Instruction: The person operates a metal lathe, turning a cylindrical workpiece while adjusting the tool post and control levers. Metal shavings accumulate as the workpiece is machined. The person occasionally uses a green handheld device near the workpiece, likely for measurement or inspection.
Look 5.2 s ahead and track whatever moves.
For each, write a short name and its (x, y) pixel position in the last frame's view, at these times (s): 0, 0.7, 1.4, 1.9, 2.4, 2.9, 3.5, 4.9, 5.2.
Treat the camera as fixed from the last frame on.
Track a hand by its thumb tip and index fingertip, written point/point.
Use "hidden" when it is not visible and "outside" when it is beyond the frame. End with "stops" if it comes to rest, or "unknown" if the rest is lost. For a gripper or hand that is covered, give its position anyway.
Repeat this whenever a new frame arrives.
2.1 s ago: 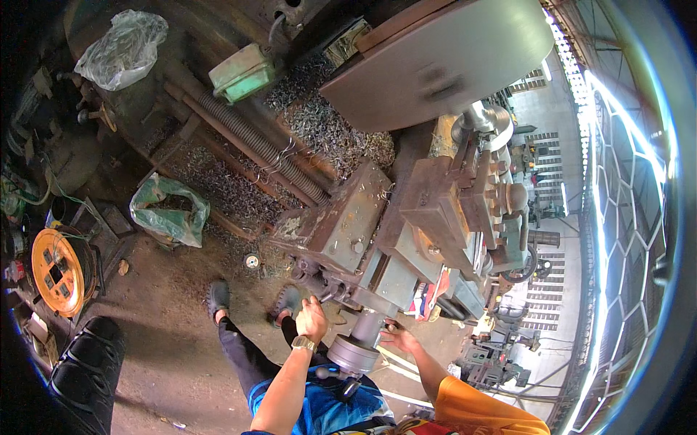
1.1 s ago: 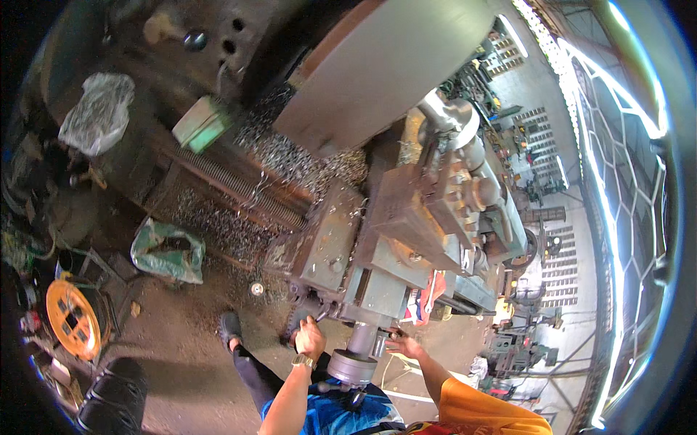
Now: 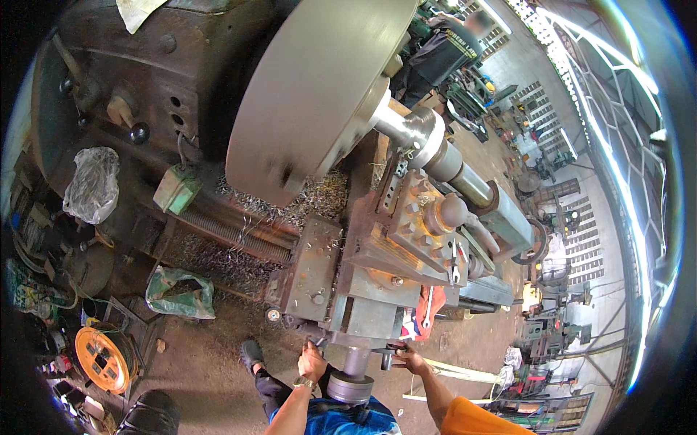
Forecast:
carriage handwheel with steel handle: (387, 351) (385, 351) (375, 348) (375, 346) (373, 345) (383, 344) (390, 345) (388, 348) (383, 345)
left hand: (326, 353)/(312, 349) (322, 354)/(312, 348) (308, 350)/(298, 343) (306, 351)/(297, 343) (312, 350)/(303, 343) (319, 345)/(315, 342) (319, 344)/(316, 342) (317, 343)/(315, 341) (324, 351)/(312, 342)
right hand: (396, 352)/(396, 344) (398, 352)/(398, 347) (388, 351)/(394, 347) (383, 350)/(395, 343) (381, 349)/(396, 342) (392, 347)/(400, 339) stops

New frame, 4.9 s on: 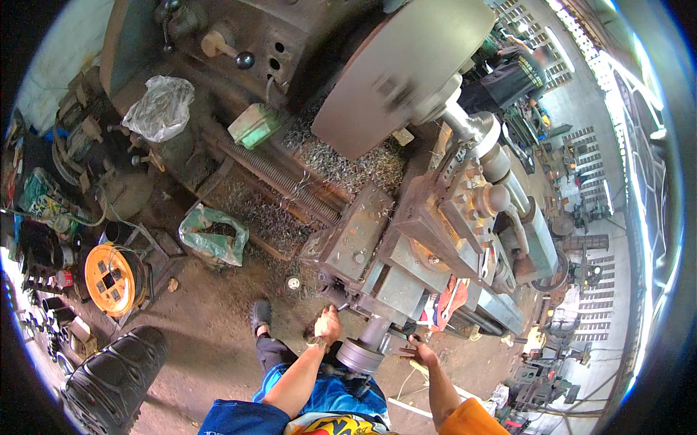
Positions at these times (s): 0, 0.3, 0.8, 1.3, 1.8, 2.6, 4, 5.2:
carriage handwheel with steel handle: (397, 337) (394, 334) (385, 331) (384, 329) (384, 334) (380, 335) (394, 330) (405, 337)
left hand: (335, 314)/(332, 311) (338, 323)/(329, 312) (329, 319)/(318, 309) (318, 315)/(310, 306) (315, 326)/(307, 314) (321, 325)/(315, 315) (334, 312)/(332, 310) (339, 316)/(338, 311)
right hand: (409, 337)/(409, 335) (406, 338)/(406, 335) (391, 337)/(405, 335) (390, 335)/(402, 335) (389, 340)/(397, 333) (387, 341)/(404, 329) (400, 336)/(408, 333) (404, 337)/(412, 335)

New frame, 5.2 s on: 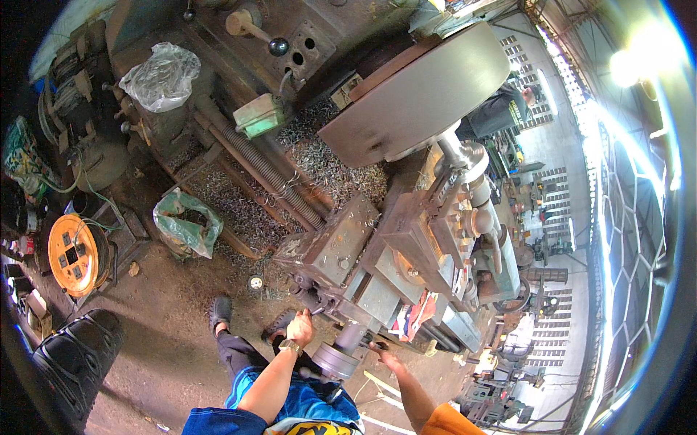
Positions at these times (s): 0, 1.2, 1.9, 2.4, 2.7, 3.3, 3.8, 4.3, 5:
carriage handwheel with steel handle: (370, 346) (369, 342) (366, 343) (336, 337) (332, 335) (339, 333) (331, 333) (340, 338) (349, 339)
left hand: (308, 320)/(306, 315) (321, 311)/(317, 311) (323, 308)/(314, 310) (297, 350)/(288, 343) (321, 370)/(293, 344) (331, 367)/(291, 342) stops
right hand: (370, 345)/(376, 344) (370, 346)/(374, 344) (365, 345)/(371, 338) (361, 340)/(355, 339) (352, 338)/(341, 338) (358, 338)/(352, 331) (349, 340)/(346, 342) (355, 341)/(350, 348) (357, 344)/(357, 349)

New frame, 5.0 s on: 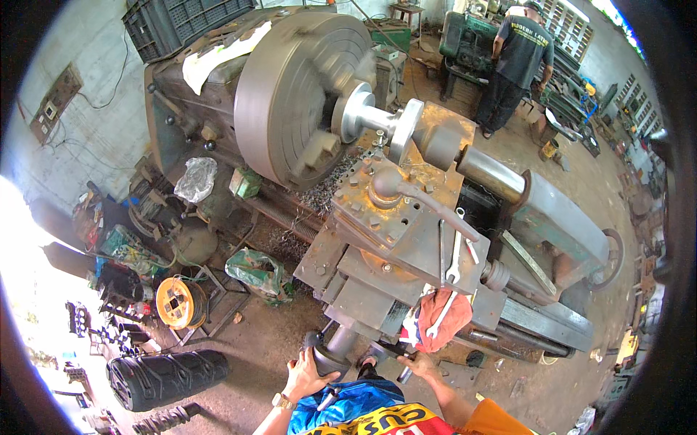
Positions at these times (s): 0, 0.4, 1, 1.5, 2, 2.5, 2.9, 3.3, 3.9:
left hand: (340, 377)/(308, 348) (340, 377)/(307, 348) (339, 376)/(309, 345) (338, 376)/(307, 348) (347, 400)/(332, 396) (344, 402)/(334, 401) (299, 372)/(292, 376) (313, 397)/(302, 400) (319, 383)/(314, 382)

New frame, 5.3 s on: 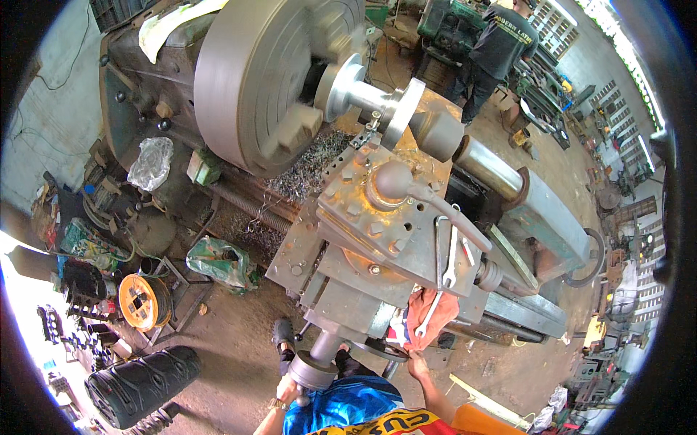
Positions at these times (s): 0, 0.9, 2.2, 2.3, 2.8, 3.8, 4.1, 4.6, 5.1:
left hand: (307, 381)/(302, 381) (304, 385)/(299, 385) (317, 387)/(311, 389) (312, 384)/(306, 385) (302, 401)/(295, 403) (320, 408)/(311, 413) (321, 408)/(311, 412) (324, 409)/(315, 411) (325, 407)/(318, 410)
right hand: (406, 355)/(403, 348) (374, 362)/(380, 354) (373, 349)/(384, 346) (377, 351)/(391, 347) (398, 347)/(385, 346) (403, 351)/(394, 347) (405, 351)/(395, 348) (405, 349)/(396, 349) (406, 350)/(397, 357)

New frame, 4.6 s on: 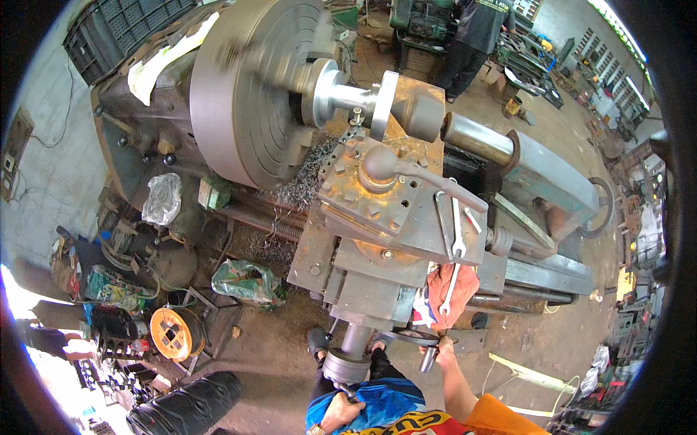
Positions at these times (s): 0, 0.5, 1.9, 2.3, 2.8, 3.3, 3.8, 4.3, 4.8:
left hand: (365, 404)/(357, 408) (366, 403)/(360, 407) (364, 400)/(357, 405) (363, 400)/(356, 407) (363, 400)/(356, 405) (363, 400)/(356, 406) (360, 401)/(354, 407) (364, 399)/(355, 402) (368, 384)/(355, 389)
right hand: (438, 334)/(428, 336) (437, 334)/(430, 342) (438, 334)/(429, 338) (438, 332)/(430, 334) (438, 332)/(428, 333) (438, 332)/(428, 333) (426, 335)/(434, 332) (406, 339)/(439, 341) (430, 335)/(430, 333)

